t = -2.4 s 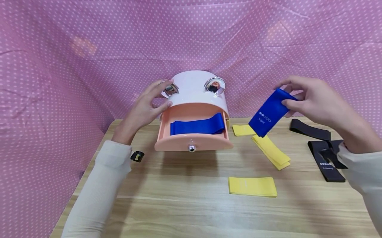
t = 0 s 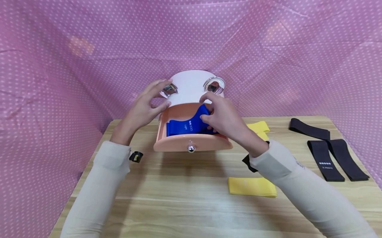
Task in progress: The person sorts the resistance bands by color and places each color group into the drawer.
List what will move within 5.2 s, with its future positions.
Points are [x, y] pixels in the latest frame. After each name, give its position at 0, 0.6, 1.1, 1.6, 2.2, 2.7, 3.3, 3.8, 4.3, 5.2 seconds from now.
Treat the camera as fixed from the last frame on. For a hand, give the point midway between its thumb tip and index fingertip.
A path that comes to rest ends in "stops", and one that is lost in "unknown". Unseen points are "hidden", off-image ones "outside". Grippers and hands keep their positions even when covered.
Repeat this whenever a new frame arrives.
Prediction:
peach-pink drawer: [192, 136] [192, 136] [192, 136] [192, 136] [192, 136] [192, 131] [191, 117] [191, 113] stops
right hand: [198, 110] [209, 110] [211, 118] [203, 135] [187, 152] [185, 146] [187, 124] [187, 119] [192, 123] [189, 133]

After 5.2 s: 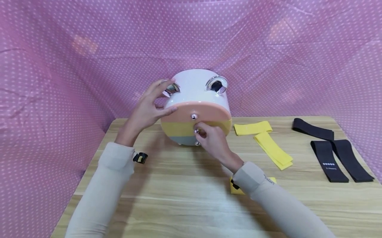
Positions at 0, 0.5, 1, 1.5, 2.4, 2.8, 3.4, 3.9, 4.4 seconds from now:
yellow drawer: [190, 130] [195, 133] [196, 143] stops
yellow resistance band: [238, 190] [238, 190] [238, 190] [238, 190] [238, 190] [238, 190] [256, 186] stops
right hand: [192, 132] [191, 142] [191, 158] [192, 160] [248, 173] [271, 177] [269, 182] [268, 185] [266, 181]

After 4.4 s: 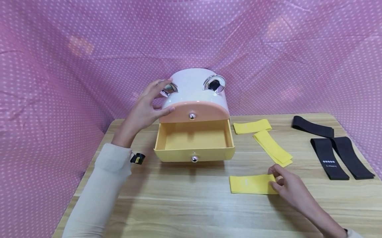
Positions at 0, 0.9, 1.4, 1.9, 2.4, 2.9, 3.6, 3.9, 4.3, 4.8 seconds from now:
yellow resistance band: [254, 184] [262, 163] [260, 131] [228, 117] [194, 130] [173, 133] [189, 139] [192, 140] [192, 141] [196, 142]
right hand: [266, 180] [261, 153] [261, 119] [230, 101] [191, 118] [169, 122] [188, 129] [197, 130] [203, 132] [214, 125]

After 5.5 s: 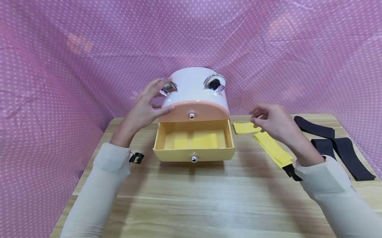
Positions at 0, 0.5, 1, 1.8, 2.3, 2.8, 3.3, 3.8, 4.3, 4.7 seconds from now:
yellow resistance band: [273, 149] [273, 149] [273, 149] [274, 151] [277, 150] [271, 145] [273, 139] [269, 134] [264, 125] [257, 110]
right hand: [247, 119] [256, 123] [256, 130] [257, 134] [266, 132] [270, 130] [270, 127] [267, 121] [266, 111] [260, 97]

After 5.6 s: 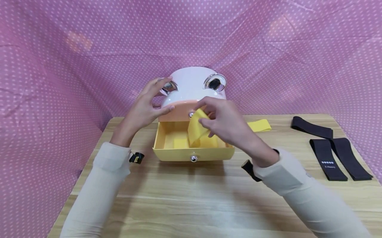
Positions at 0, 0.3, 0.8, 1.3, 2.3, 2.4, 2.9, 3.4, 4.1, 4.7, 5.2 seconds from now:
yellow resistance band: [198, 128] [183, 131] [182, 136] [190, 138] [194, 141] stops
yellow resistance band: [258, 126] [258, 126] [258, 126] [258, 126] [258, 126] [258, 126] [258, 126] [258, 126] [258, 126] [251, 125] [251, 125]
right hand: [193, 117] [176, 121] [183, 126] [198, 130] [207, 133] [207, 131] [222, 119] [250, 111] [260, 115] [264, 120] [262, 122]

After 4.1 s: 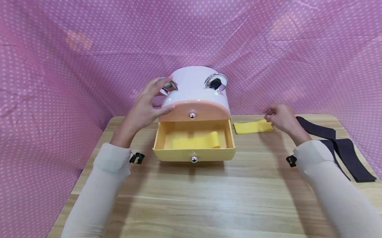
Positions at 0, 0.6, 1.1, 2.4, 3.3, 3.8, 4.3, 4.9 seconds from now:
yellow resistance band: [253, 127] [253, 127] [253, 127] [253, 125] [258, 118] [257, 110] [231, 112] [195, 129]
right hand: [262, 115] [265, 120] [264, 122] [262, 118] [263, 108] [263, 97] [233, 100] [191, 121]

